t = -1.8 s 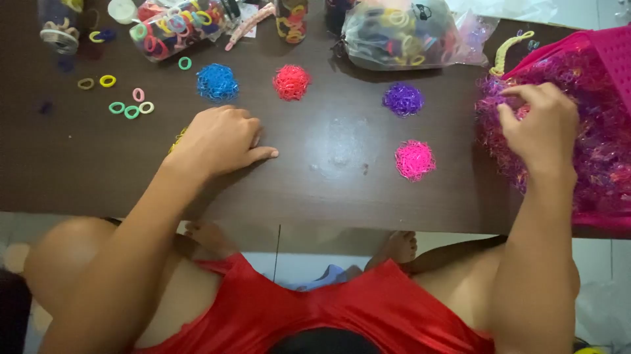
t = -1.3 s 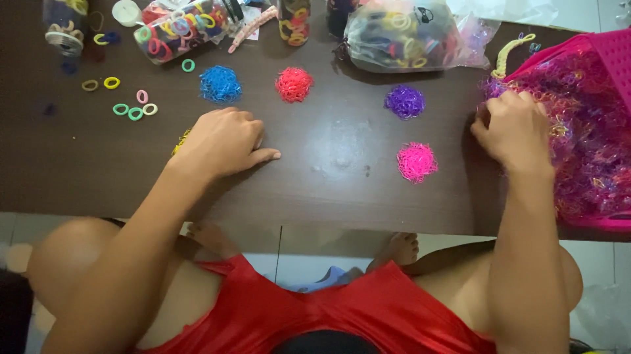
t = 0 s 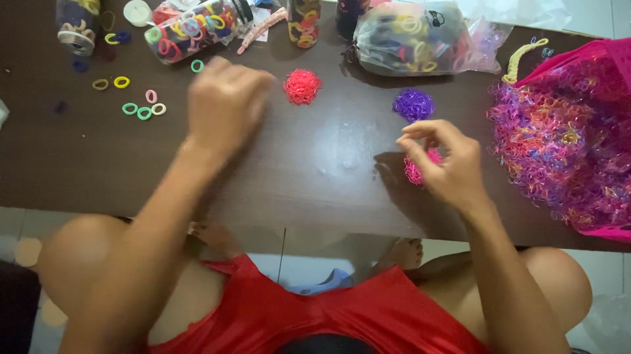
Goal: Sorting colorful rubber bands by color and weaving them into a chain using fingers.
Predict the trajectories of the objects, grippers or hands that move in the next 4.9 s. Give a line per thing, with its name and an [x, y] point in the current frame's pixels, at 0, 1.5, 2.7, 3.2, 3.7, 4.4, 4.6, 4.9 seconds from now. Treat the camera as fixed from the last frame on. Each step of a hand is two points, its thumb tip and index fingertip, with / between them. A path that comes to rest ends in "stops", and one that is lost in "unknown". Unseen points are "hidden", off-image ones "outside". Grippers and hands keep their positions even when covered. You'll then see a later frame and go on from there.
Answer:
left hand: [259, 85]/[266, 80] [234, 72]/[232, 49] [305, 131]/[299, 127] [305, 131]/[299, 127] [305, 132]/[298, 129] [307, 134]/[295, 136] [307, 134]/[295, 136] [304, 132]/[297, 130]

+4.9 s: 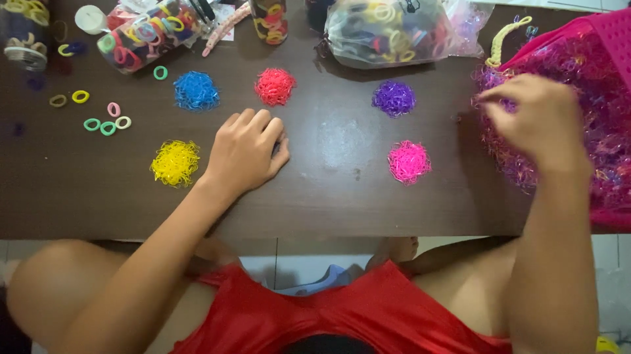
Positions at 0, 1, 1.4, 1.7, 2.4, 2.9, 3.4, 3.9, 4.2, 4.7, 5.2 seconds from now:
small red rubber band: hidden hidden hidden [475, 132] [350, 158] [301, 103] [270, 80] hidden hidden hidden hidden
left hand: [282, 135]/[274, 133] [281, 135]/[274, 133] [281, 135]/[273, 133] [282, 136]/[274, 134] [339, 161]/[342, 146] [299, 112]/[302, 105] [267, 88]/[270, 75] [323, 140]/[327, 132] [321, 142]/[326, 134] [324, 146]/[325, 136] [320, 142]/[326, 134]
right hand: [497, 101]/[489, 95] [530, 102]/[529, 94] [486, 136]/[482, 120] [483, 133]/[479, 124] [363, 155]/[358, 156] [381, 138]/[379, 129] [471, 90]/[469, 83] [498, 103]/[492, 90] [471, 107]/[470, 92] [429, 96]/[432, 92] [499, 89]/[490, 81]

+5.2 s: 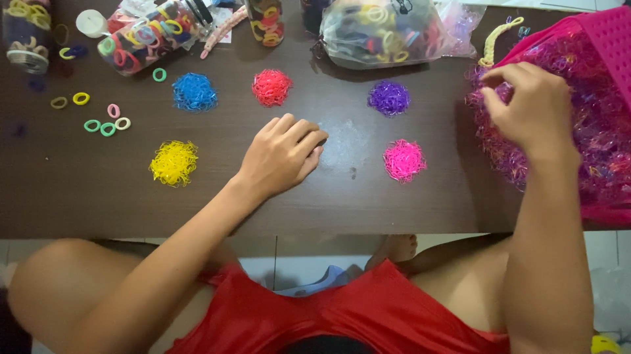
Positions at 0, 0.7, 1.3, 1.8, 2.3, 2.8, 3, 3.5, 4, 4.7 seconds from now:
right hand: [495, 88]/[485, 79] [493, 116]/[485, 103] [488, 116]/[482, 104] [478, 117]/[479, 104] [492, 116]/[485, 107] [481, 122]/[480, 118] [483, 121]/[478, 109] [471, 120]/[477, 114] [458, 115]/[453, 109] [523, 94]/[516, 91]

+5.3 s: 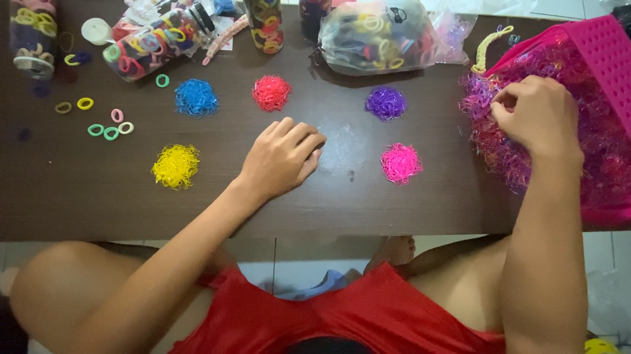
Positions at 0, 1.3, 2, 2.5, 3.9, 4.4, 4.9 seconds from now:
small blue rubber band: hidden hidden hidden hidden [449, 115] [335, 173] [191, 78]
left hand: [316, 146]/[321, 138] [182, 133]/[176, 126] [201, 123]/[186, 118] [224, 124]/[211, 118] [241, 124]/[236, 115] [331, 174]/[328, 169] [186, 78]/[186, 73]
right hand: [505, 103]/[505, 102] [381, 131]/[379, 124] [493, 89]/[485, 80] [500, 105]/[493, 97] [460, 119]/[456, 110] [345, 173]/[338, 163] [393, 134]/[392, 114]

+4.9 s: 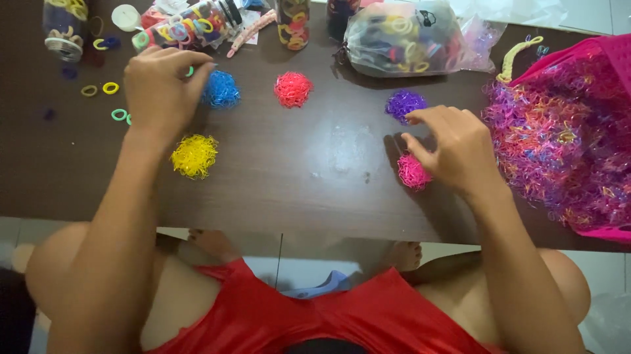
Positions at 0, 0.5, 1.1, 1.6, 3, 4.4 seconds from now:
left hand: [209, 65]/[209, 60] [209, 69]/[201, 71] [273, 127]/[255, 127] stops
right hand: [412, 135]/[413, 114] [483, 101]/[483, 86] [512, 117]/[511, 102] [497, 109]/[500, 98] [465, 120]/[475, 103] [486, 117]/[487, 108]

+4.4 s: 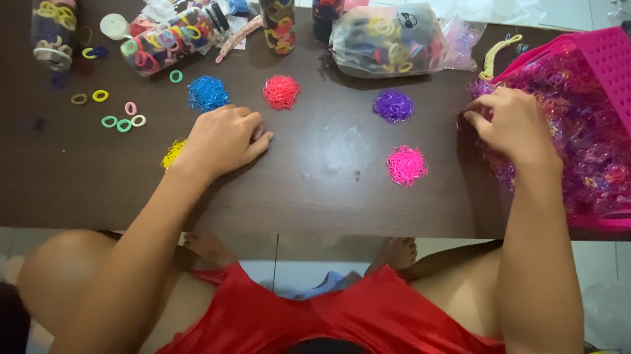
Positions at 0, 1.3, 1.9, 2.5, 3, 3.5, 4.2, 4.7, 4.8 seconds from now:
small red rubber band: [460, 117] [342, 141] [279, 87] hidden hidden hidden hidden hidden hidden
left hand: [265, 135]/[250, 136] [334, 142]/[336, 138] [275, 90]/[277, 85] [329, 157]/[327, 146] stops
right hand: [473, 116]/[473, 107] [362, 154]/[362, 137] [381, 146]/[380, 126] [483, 115]/[481, 104] [489, 124]/[465, 109] [464, 127]/[469, 114] [489, 138]/[487, 121] [461, 136]/[472, 132] [441, 124]/[453, 120]

